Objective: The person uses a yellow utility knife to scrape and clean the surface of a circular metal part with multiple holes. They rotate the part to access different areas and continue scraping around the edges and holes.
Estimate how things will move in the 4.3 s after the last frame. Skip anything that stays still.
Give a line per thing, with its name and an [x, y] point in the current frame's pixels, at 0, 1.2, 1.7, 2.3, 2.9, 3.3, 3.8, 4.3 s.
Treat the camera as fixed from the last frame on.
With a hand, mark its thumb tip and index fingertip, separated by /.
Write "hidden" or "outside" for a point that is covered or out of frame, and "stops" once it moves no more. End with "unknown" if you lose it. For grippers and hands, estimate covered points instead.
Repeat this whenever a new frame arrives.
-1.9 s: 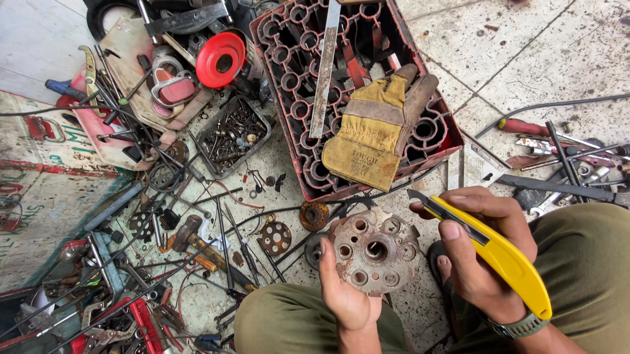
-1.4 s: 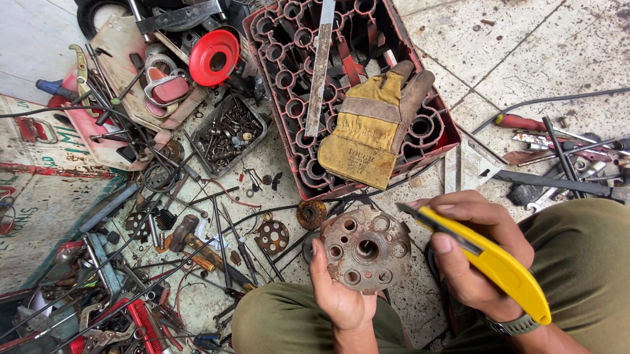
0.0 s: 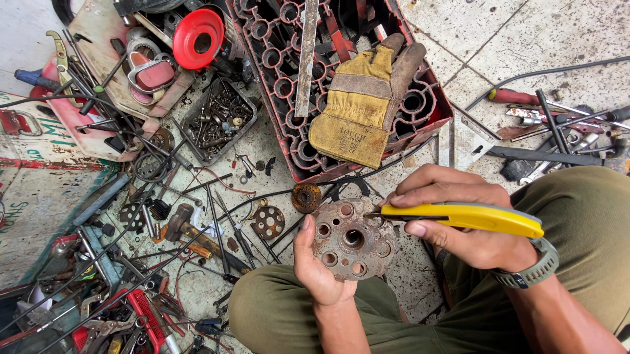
yellow utility knife: [460, 215] [460, 217] [459, 222] [455, 222] [468, 229] [468, 195] [473, 191] [489, 203]
round metal plate with holes: [352, 238] [352, 240] [349, 237] [348, 234] [356, 211] [352, 204] [358, 206] [360, 204]
left hand: [308, 227]/[321, 206] [306, 230]/[323, 208] [303, 227]/[326, 205] [303, 225]/[322, 204] [311, 224]/[329, 195] [302, 222]/[321, 178] [313, 218]/[325, 181] [319, 218]/[332, 172]
right hand: [409, 234]/[394, 208] [408, 230]/[395, 207] [407, 241]/[390, 220] [405, 246]/[386, 226] [418, 226]/[412, 203] [424, 189]/[422, 175] [428, 187]/[423, 172] [444, 190]/[443, 171]

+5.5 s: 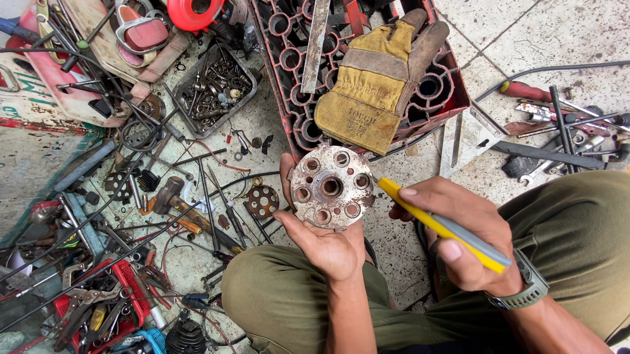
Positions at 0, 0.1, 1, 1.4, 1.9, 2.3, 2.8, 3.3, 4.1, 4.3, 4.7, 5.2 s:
yellow utility knife: [437, 223] [440, 218] [420, 178] [410, 174] [408, 162] [409, 162] [404, 153] stops
round metal plate with holes: [332, 187] [328, 188] [332, 161] [350, 142] [354, 130] [359, 123] [363, 117] stops
left hand: [276, 217]/[286, 163] [275, 218]/[282, 165] [294, 180]/[300, 148] [324, 147]/[320, 124] [334, 132]/[330, 119] [351, 120]/[330, 114] [357, 114]/[340, 103] stops
right hand: [446, 251]/[404, 200] [440, 241]/[439, 196] [419, 194]/[428, 180] [406, 187]/[410, 158] [404, 175]/[403, 159] [404, 170]/[406, 164] [401, 161]/[402, 161] [402, 158]/[404, 160] [403, 165]/[407, 169] [403, 163]/[403, 168] [402, 162]/[407, 164] [398, 157]/[406, 165]

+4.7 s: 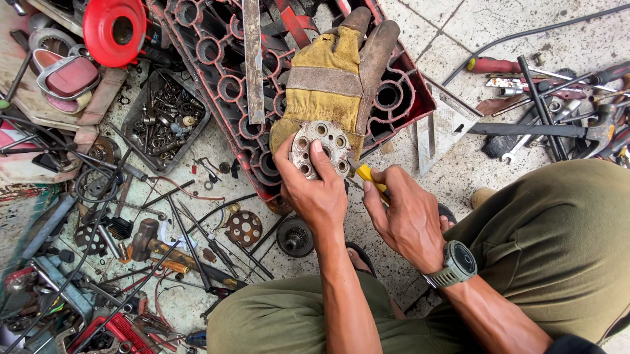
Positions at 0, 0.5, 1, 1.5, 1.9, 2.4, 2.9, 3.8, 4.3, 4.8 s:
yellow utility knife: [372, 179] [373, 179] [373, 181] [372, 181] [370, 179] [372, 181] [374, 180] [376, 176] [391, 156] [427, 118]
left hand: [312, 150]/[292, 141] [312, 146]/[291, 138] [313, 149]/[293, 140] [312, 152]/[294, 143] [312, 150]/[292, 140] [313, 142]/[296, 130] [314, 142]/[296, 129] [313, 142]/[296, 127] [311, 139]/[293, 126] [330, 134]/[308, 120]
right hand: [372, 188]/[378, 189] [366, 187]/[376, 192] [367, 187]/[379, 194] [364, 188]/[375, 193] [365, 188]/[375, 192] [365, 187]/[375, 192] [365, 185]/[375, 187] [369, 180]/[377, 186] [395, 170]/[395, 162] [407, 132]/[413, 118]

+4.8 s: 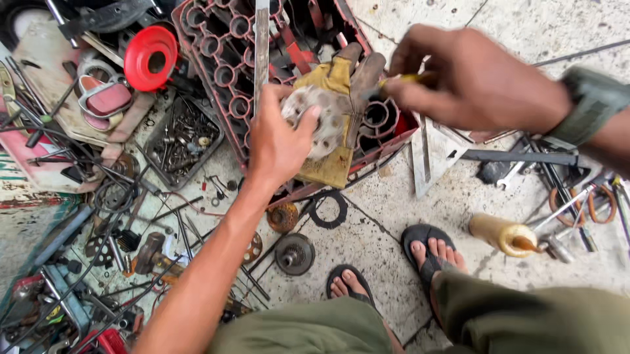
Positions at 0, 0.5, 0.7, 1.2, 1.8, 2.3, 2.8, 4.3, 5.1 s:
yellow utility knife: [408, 82] [386, 133] [378, 142] [372, 145] [373, 136] [363, 136] [361, 136] [349, 141] [358, 134]
round metal plate with holes: [313, 122] [308, 143] [309, 144] [312, 138] stops
left hand: [316, 112]/[294, 100] [308, 136]/[292, 109] [316, 133]/[296, 113] [319, 128]/[299, 112] [317, 126]/[297, 113] stops
right hand: [388, 96]/[396, 84] [368, 143]/[383, 140] [359, 150]/[388, 153] [354, 154]/[379, 157] [358, 143]/[391, 149] [354, 143]/[383, 151] [357, 144]/[378, 152] [342, 149]/[368, 156] [355, 141]/[382, 150]

